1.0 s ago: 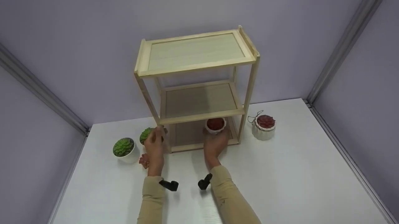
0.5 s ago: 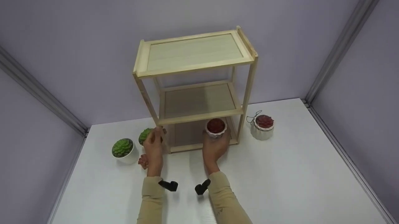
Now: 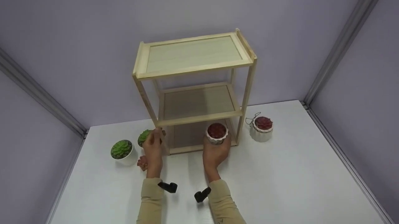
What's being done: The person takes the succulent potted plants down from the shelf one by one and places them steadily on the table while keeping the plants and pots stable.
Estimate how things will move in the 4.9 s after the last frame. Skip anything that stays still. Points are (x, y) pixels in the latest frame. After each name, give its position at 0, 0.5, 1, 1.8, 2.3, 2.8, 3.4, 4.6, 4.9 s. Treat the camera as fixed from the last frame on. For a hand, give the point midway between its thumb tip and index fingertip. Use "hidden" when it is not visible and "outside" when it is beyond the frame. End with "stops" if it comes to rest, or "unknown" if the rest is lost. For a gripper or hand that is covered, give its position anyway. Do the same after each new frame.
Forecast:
red succulent in white scalloped pot: (217, 133) (218, 136) (224, 139) (241, 139) (255, 134) (265, 134) (268, 139) (269, 147) (269, 148)
right hand: (216, 131) (219, 135) (223, 137) (238, 137) (252, 133) (263, 134) (266, 138) (268, 146) (268, 147)

